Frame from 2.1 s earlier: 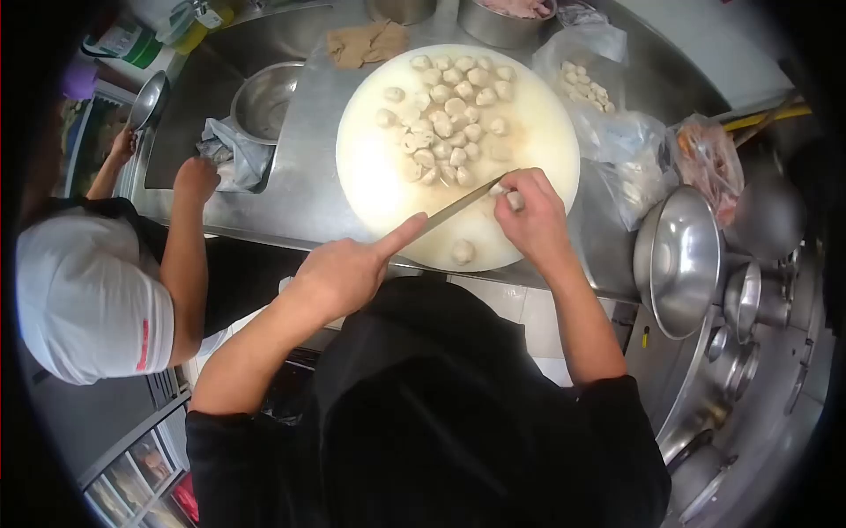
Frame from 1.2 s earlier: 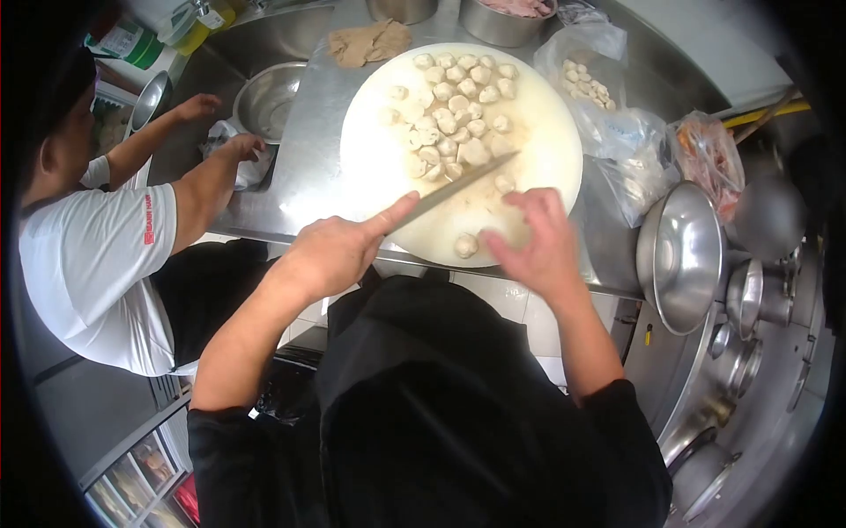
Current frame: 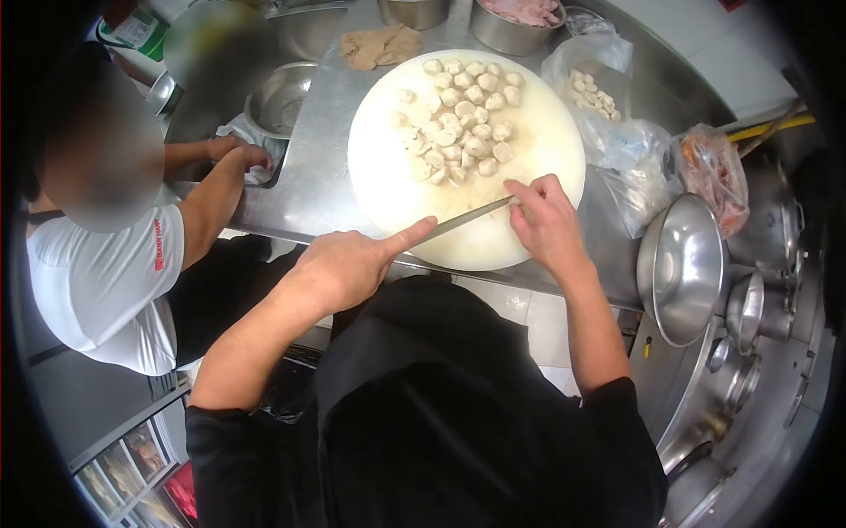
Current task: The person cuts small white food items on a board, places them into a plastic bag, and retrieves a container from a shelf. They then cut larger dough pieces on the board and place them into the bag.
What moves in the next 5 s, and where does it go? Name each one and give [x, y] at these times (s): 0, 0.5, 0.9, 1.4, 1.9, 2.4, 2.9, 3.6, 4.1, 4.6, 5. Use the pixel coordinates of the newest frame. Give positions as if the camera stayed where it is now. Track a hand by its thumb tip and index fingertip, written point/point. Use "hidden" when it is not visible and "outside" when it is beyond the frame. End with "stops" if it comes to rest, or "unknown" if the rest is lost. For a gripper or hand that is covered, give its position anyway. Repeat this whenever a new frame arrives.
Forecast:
yellow-handled chef's knife: [426, 235] [418, 265] [398, 221] [389, 234] [391, 243] [414, 220] [409, 232] [425, 232] [423, 251] [429, 222] [436, 236]
left hand: [378, 260]/[424, 224] [375, 288]/[416, 251] [375, 246]/[418, 207] [374, 257]/[398, 234] [373, 263]/[389, 247] [393, 245]/[414, 209] [362, 278]/[402, 221] [377, 277]/[415, 219] [375, 298]/[413, 241] [395, 255]/[422, 209] [395, 271]/[424, 221]
right hand: [516, 210]/[511, 186] [510, 139]/[512, 104] [490, 98]/[488, 63] [480, 89]/[479, 65] [510, 79]/[523, 62] [508, 195]/[514, 173] [494, 201]/[502, 180] [510, 207]/[515, 196] [515, 214]/[522, 202] [513, 208]/[522, 196] [518, 213]/[523, 187]

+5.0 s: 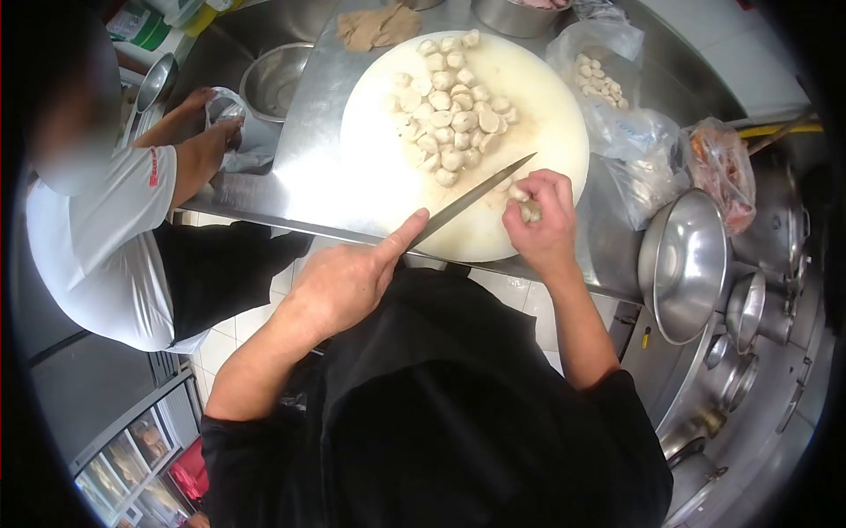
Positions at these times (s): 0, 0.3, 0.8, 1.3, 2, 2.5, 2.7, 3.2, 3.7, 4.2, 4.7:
yellow-handled chef's knife: [428, 228] [431, 238] [414, 208] [424, 237] [435, 223] [441, 241] [438, 236] [322, 262] [400, 224] [440, 202] [569, 110]
pile of small white fish balls: [451, 110] [451, 110] [451, 110] [451, 110] [451, 110] [451, 110] [451, 110] [451, 110] [449, 99] [457, 97] [447, 85]
left hand: [386, 264]/[416, 212] [377, 278]/[415, 227] [371, 246]/[412, 192] [371, 279]/[411, 226] [381, 262]/[424, 211] [386, 273]/[438, 231] [376, 272]/[436, 227] [299, 303]/[306, 250] [392, 249]/[401, 195] [434, 230]/[438, 164] [587, 115]/[574, 91]
right hand: [516, 204]/[522, 177] [521, 202]/[526, 194] [505, 207]/[513, 195] [523, 203]/[525, 192] [528, 214]/[536, 200] [536, 213]/[538, 205] [534, 213]/[528, 197] [436, 198]/[471, 117] [453, 150]/[465, 121] [499, 100]/[510, 88] [583, 73]/[601, 64]

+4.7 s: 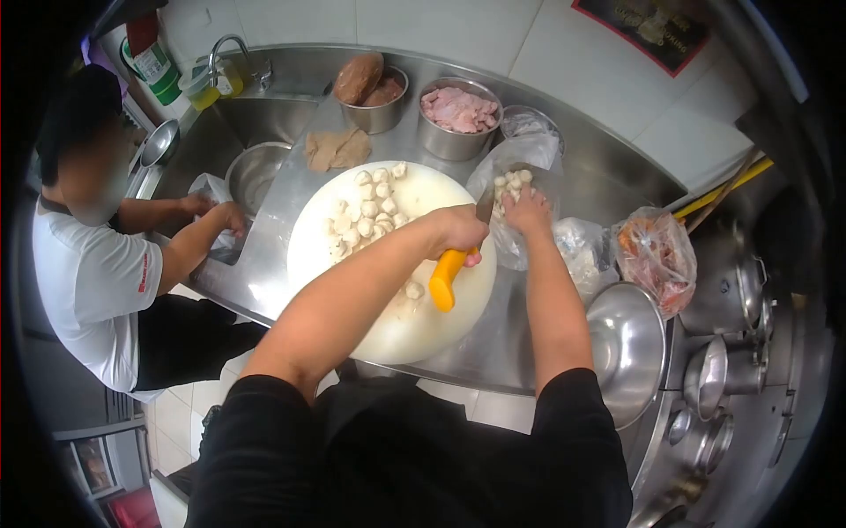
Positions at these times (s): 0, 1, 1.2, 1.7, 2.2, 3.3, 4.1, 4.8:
yellow-handled chef's knife: [473, 231] [278, 313] [301, 308] [345, 308] [400, 278] [272, 300] [345, 301] [275, 300]
pile of small white fish balls: [370, 214] [348, 220] [359, 215] [367, 208] [366, 210] [355, 212] [392, 204] [378, 188]
left hand: [484, 235]/[482, 213] [264, 325]/[279, 293] [284, 318]/[304, 287] [329, 329]/[348, 286] [393, 294]/[403, 248] [261, 315]/[277, 274] [337, 317]/[353, 269] [266, 323]/[271, 275]
right hand: [505, 191]/[526, 179] [334, 274]/[372, 217] [335, 257]/[362, 228] [406, 240]/[412, 232] [502, 200]/[516, 179] [327, 237]/[350, 215] [407, 220]/[410, 211] [415, 293]/[431, 248]

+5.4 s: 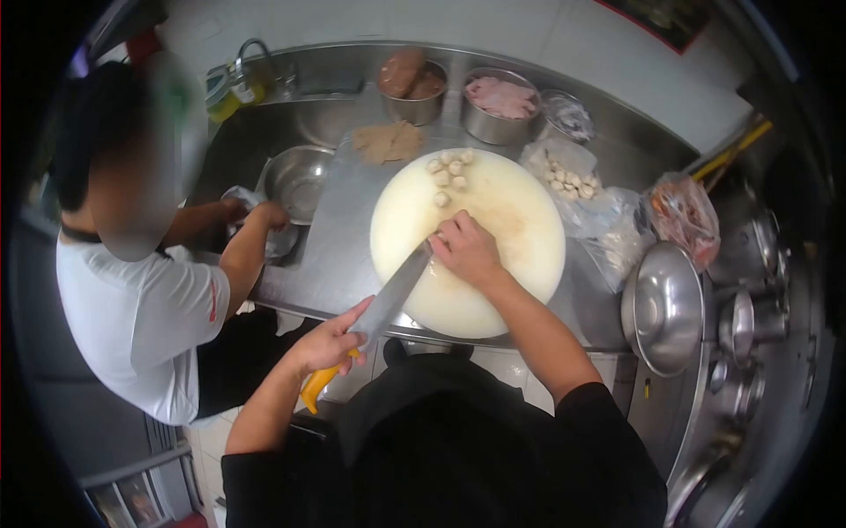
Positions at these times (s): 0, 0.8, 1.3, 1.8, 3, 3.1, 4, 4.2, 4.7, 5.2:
yellow-handled chef's knife: [377, 317] [479, 277] [374, 300] [408, 283] [401, 291] [403, 292] [414, 277] [418, 277] [410, 282] [410, 298]
pile of small white fish balls: [449, 174] [449, 174] [437, 189] [488, 241] [467, 251] [468, 250] [473, 244] [467, 239] [462, 248] [466, 255]
left hand: [364, 341]/[372, 301] [469, 294]/[472, 252] [374, 323]/[356, 283] [398, 311]/[400, 268] [382, 334]/[393, 282] [382, 337]/[395, 285] [392, 315]/[406, 266] [395, 315]/[409, 267] [385, 325]/[398, 277] [382, 343]/[398, 291]
right hand: [433, 241]/[446, 235] [546, 169]/[558, 156] [419, 197]/[422, 182] [460, 263]/[476, 241] [462, 252]/[463, 242] [462, 250]/[463, 244] [466, 252]/[471, 227] [458, 244]/[461, 223] [463, 240]/[466, 225] [468, 250]/[469, 242]

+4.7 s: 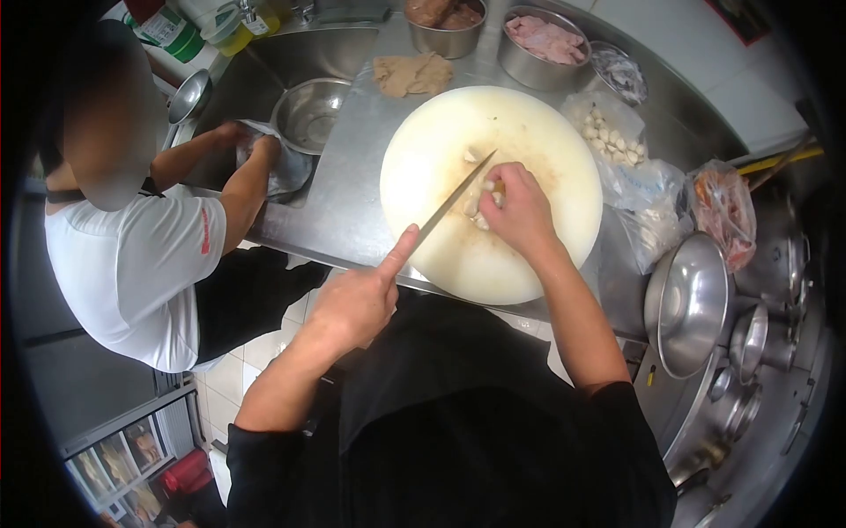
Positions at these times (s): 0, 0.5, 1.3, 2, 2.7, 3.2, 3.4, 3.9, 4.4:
yellow-handled chef's knife: [420, 236] [419, 254] [424, 249] [427, 242] [442, 243] [439, 257] [441, 266] [460, 259] [454, 281]
pile of small white fish balls: [486, 201] [488, 208] [493, 217] [488, 201] [492, 205] [514, 233] [511, 227] [510, 232] [490, 207]
left hand: [386, 283]/[406, 229] [381, 304]/[405, 245] [385, 295]/[416, 235] [387, 281]/[419, 228] [406, 268]/[440, 221] [397, 296]/[428, 243] [395, 302]/[432, 251] [419, 283]/[460, 239] [402, 313]/[452, 271]
right hand: [488, 192]/[494, 174] [493, 204]/[495, 195] [495, 228]/[497, 215] [495, 215]/[499, 202] [502, 220]/[505, 206] [510, 245]/[521, 215] [512, 242]/[530, 218] [512, 247]/[524, 227] [530, 254]/[535, 243]

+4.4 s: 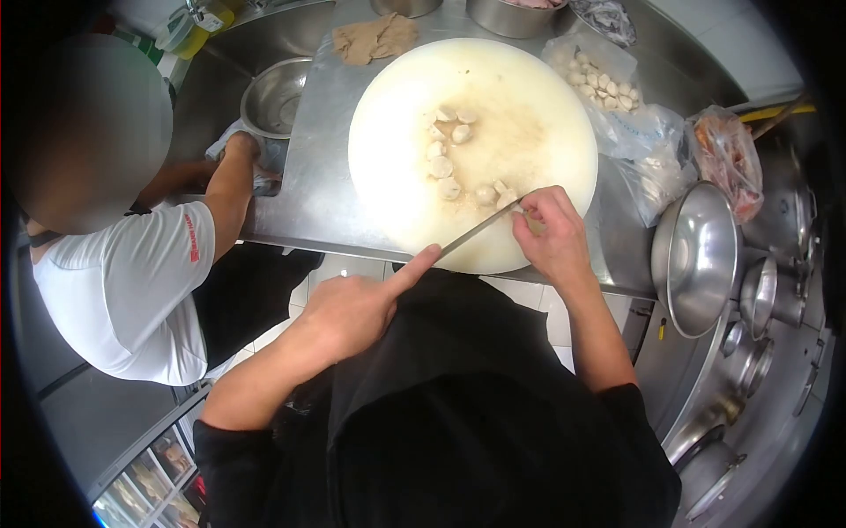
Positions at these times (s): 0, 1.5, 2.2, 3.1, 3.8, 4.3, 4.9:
yellow-handled chef's knife: [436, 256] [396, 225] [443, 132] [358, 202] [410, 136] stops
pile of small white fish balls: [469, 169] [456, 125] [583, 83] [605, 87] [605, 87] [605, 87] [582, 58]
clear plastic bag of cut fish balls: [598, 81] [598, 81] [598, 81] [598, 81] [606, 87] [628, 90] [616, 73]
left hand: [384, 297]/[432, 246] [406, 251]/[402, 189] [463, 150]/[454, 92] [337, 272]/[335, 206] [458, 174]/[445, 126] [616, 36]/[604, 29] outside
right hand: [521, 216]/[525, 204] [447, 125]/[451, 119] [592, 78]/[603, 64] [447, 109]/[455, 105] [601, 101]/[604, 81] [632, 152]/[628, 147] [620, 191]/[622, 185]

